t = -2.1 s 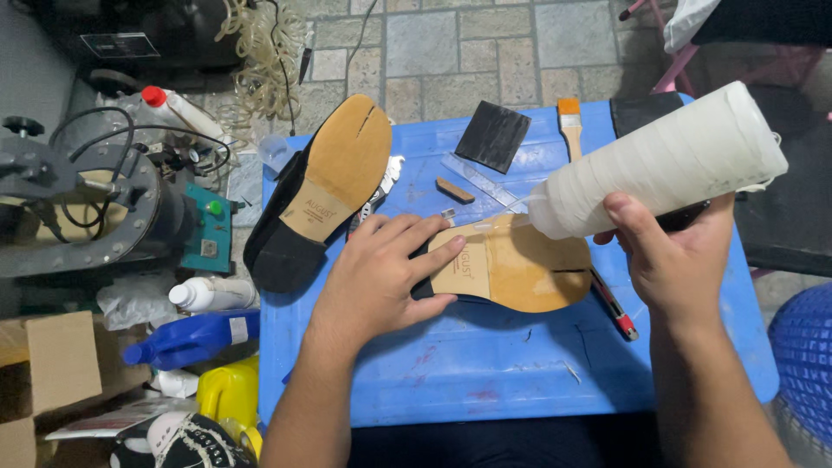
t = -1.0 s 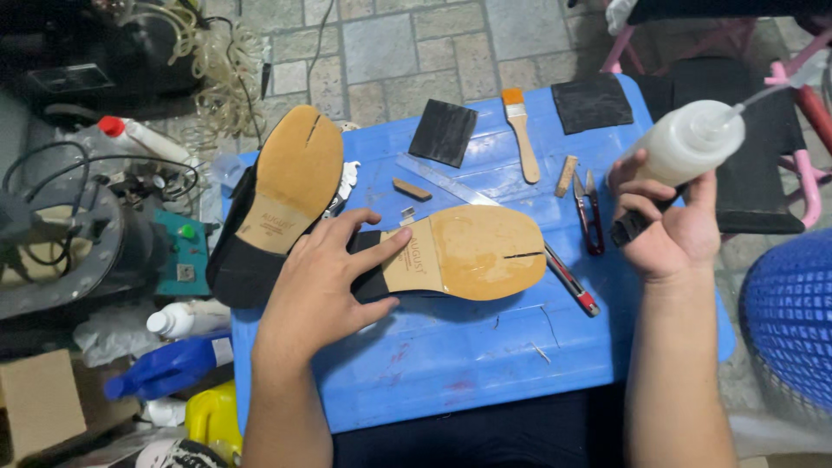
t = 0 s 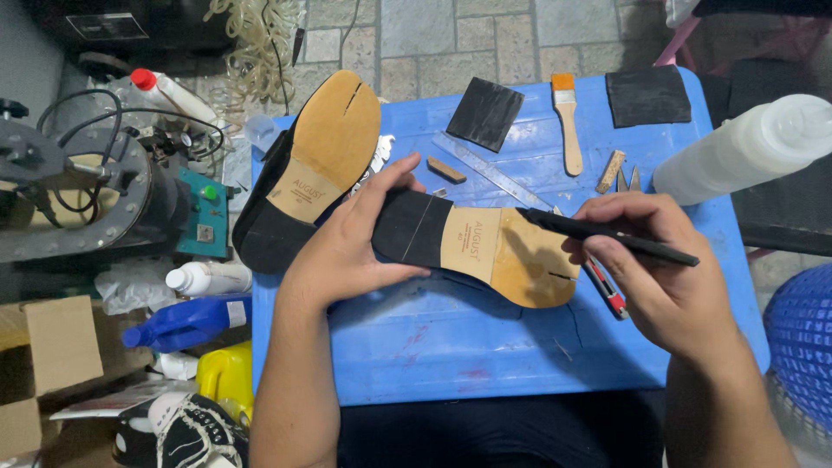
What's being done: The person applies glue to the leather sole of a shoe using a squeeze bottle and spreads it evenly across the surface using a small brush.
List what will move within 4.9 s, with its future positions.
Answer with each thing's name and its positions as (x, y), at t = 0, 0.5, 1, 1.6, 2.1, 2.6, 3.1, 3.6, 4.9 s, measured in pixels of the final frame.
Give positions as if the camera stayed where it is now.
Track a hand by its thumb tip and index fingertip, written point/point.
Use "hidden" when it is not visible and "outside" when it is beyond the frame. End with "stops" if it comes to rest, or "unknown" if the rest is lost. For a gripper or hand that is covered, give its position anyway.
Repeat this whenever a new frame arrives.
black glue brush: (606, 237) (550, 262) (553, 290) (565, 213) (568, 207) (577, 197) (579, 194) (593, 202) (584, 259)
left hand: (426, 278)/(413, 158) (419, 278)/(413, 163) (420, 279)/(413, 162) (422, 279)/(421, 165) (423, 279)/(424, 165) (422, 280)/(425, 171) stops
right hand: (597, 244)/(599, 217) (546, 266)/(537, 240) (544, 295)/(535, 266) (556, 230)/(559, 214) (557, 215)/(566, 189) (558, 205)/(574, 181) (561, 198)/(574, 179) (575, 205)/(596, 190) (592, 278)/(573, 250)

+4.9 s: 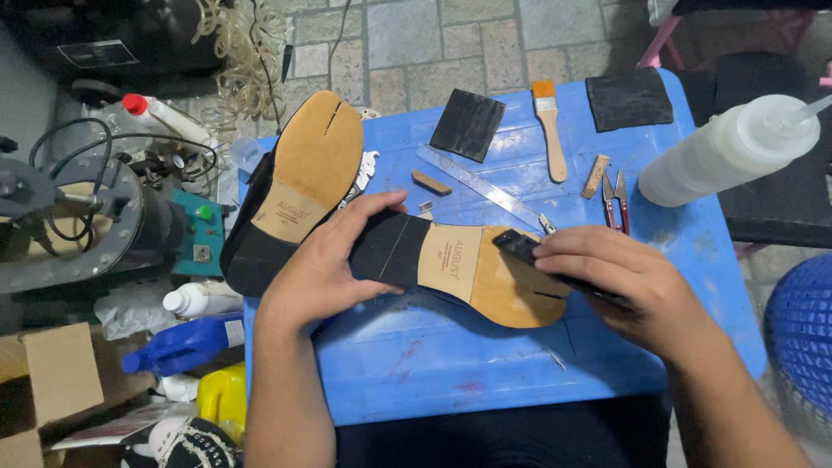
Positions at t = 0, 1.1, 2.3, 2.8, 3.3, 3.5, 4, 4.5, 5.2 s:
black glue brush: (566, 270) (631, 205) (569, 223) (563, 241) (578, 295) (572, 325) (542, 348) (541, 345) (603, 306)
right hand: (575, 289)/(552, 262) (617, 212)/(613, 197) (552, 227)/(549, 216) (546, 247)/(540, 233) (555, 303)/(556, 284) (549, 321)/(543, 301) (543, 351)/(525, 330) (536, 346)/(519, 326) (595, 317)/(579, 304)

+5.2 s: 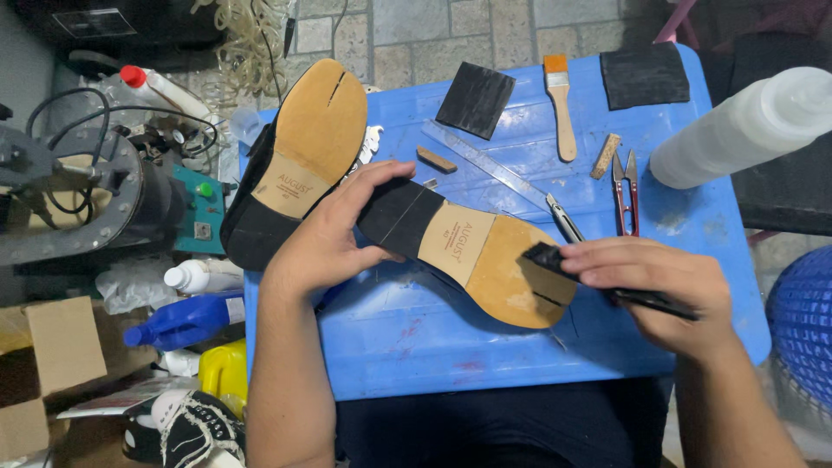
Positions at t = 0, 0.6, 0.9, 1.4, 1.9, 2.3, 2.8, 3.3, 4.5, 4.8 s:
white glue squeeze bottle: (741, 130) (741, 130) (741, 130) (741, 130) (741, 130) (741, 130) (725, 161) (741, 171) (738, 183) (744, 202)
black glue brush: (611, 283) (629, 286) (644, 318) (643, 322) (736, 294) (696, 240) (655, 236) (766, 231) (761, 251) (777, 271)
black shoe with tan sole: (462, 247) (466, 243) (453, 247) (465, 200) (453, 236) (458, 249) (469, 228) (466, 207) stops
left hand: (401, 261)/(408, 169) (404, 264)/(402, 175) (377, 264)/(367, 139) (372, 180)/(413, 135) (372, 176)/(457, 163) (388, 180)/(462, 154) (392, 169)/(472, 158) (380, 159)/(448, 142) stops
right hand: (602, 294)/(587, 281) (635, 290)/(611, 285) (661, 321)/(629, 318) (658, 322)/(621, 315) (724, 302)/(737, 286) (828, 193)/(726, 181) (805, 151)/(729, 129) (707, 215)/(699, 202) (675, 228)/(693, 207) (687, 251)/(713, 218)

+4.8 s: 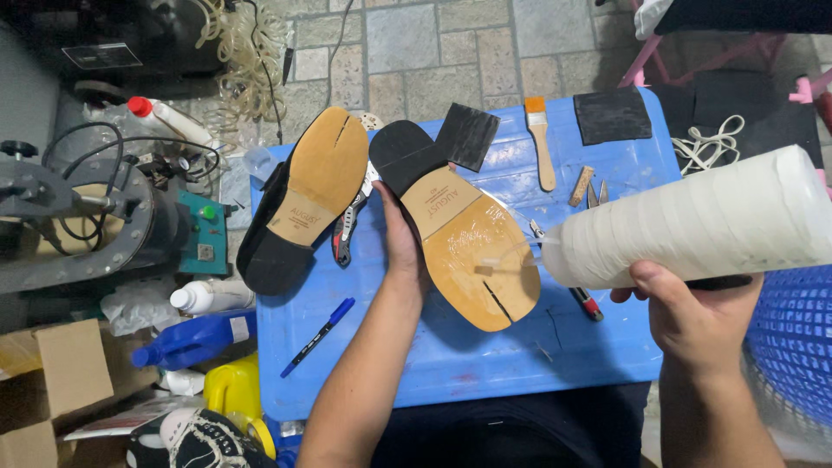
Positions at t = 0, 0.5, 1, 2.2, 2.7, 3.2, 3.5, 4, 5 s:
white glue squeeze bottle: (689, 224) (684, 211) (679, 256) (610, 183) (580, 201) (682, 182) (693, 166) (675, 174) (675, 174)
black glue brush: (715, 282) (707, 272) (713, 312) (611, 249) (576, 288) (622, 245) (629, 234) (609, 273) (603, 225)
right hand: (644, 265)/(665, 237) (633, 254)/(654, 227) (631, 299)/(641, 272) (620, 202)/(586, 193) (643, 188)/(567, 193) (708, 185)/(653, 169) (726, 174)/(650, 168) (670, 242)/(637, 250) (595, 230)/(599, 214)

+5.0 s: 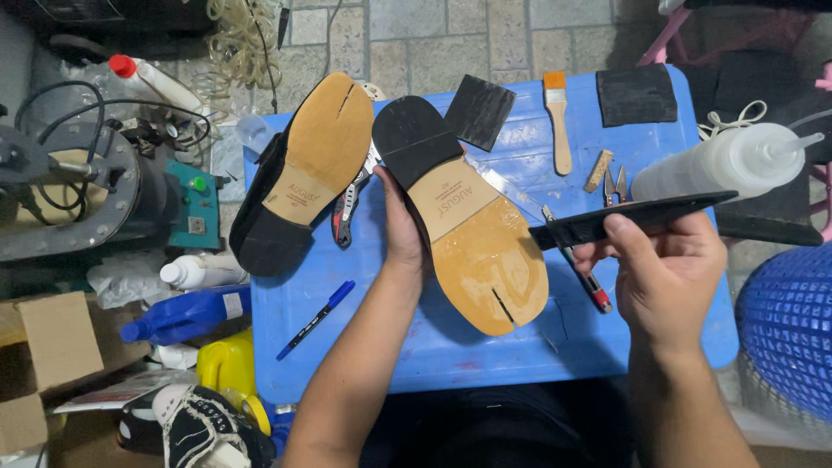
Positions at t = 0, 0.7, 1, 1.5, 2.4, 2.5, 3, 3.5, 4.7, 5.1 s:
black glue brush: (629, 218) (680, 221) (682, 223) (626, 245) (635, 246) (613, 252) (630, 250) (605, 254) (601, 271) (571, 277)
black shoe with tan sole: (459, 212) (452, 211) (450, 210) (448, 208) (416, 201) (411, 199) stops
left hand: (373, 168)/(444, 148) (364, 168)/(447, 148) (360, 169)/(442, 143) (356, 172)/(430, 139) (312, 194)/(374, 138) (310, 198)/(371, 142) (305, 209)/(346, 157) (304, 211)/(344, 156) (309, 211)/(349, 160) (310, 215)/(347, 161)
right hand: (620, 224)/(626, 206) (625, 216)/(634, 213) (619, 224)/(624, 219) (618, 240)/(627, 248) (621, 243)/(628, 253) (609, 248)/(617, 253) (614, 243)/(619, 257) (592, 250)/(603, 263) (569, 262)/(593, 256) (541, 268)/(557, 259)

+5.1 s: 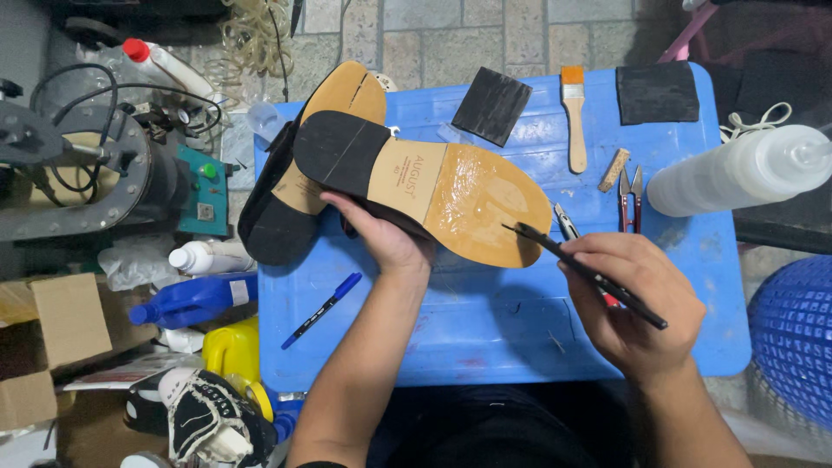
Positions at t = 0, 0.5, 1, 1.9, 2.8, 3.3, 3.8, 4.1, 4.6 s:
black glue brush: (590, 274) (585, 269) (568, 280) (585, 265) (586, 257) (588, 232) (542, 255) (545, 252) (591, 218)
black shoe with tan sole: (420, 186) (424, 187) (427, 189) (432, 190) (431, 193) (434, 195) (435, 195) (438, 196) (444, 202)
left hand: (323, 202)/(362, 149) (326, 204)/(357, 151) (329, 204)/(364, 154) (334, 197)/(380, 152) (332, 205)/(371, 155) (333, 209)/(360, 158) (334, 205)/(363, 155) (336, 206)/(361, 158) (344, 190)/(385, 153)
right hand: (559, 264)/(577, 255) (551, 258)/(574, 248) (535, 267)/(554, 254) (551, 268)/(565, 248) (561, 238)/(582, 255) (562, 218)/(577, 226) (526, 242)/(547, 244) (529, 246)/(546, 240) (549, 222)/(565, 209)

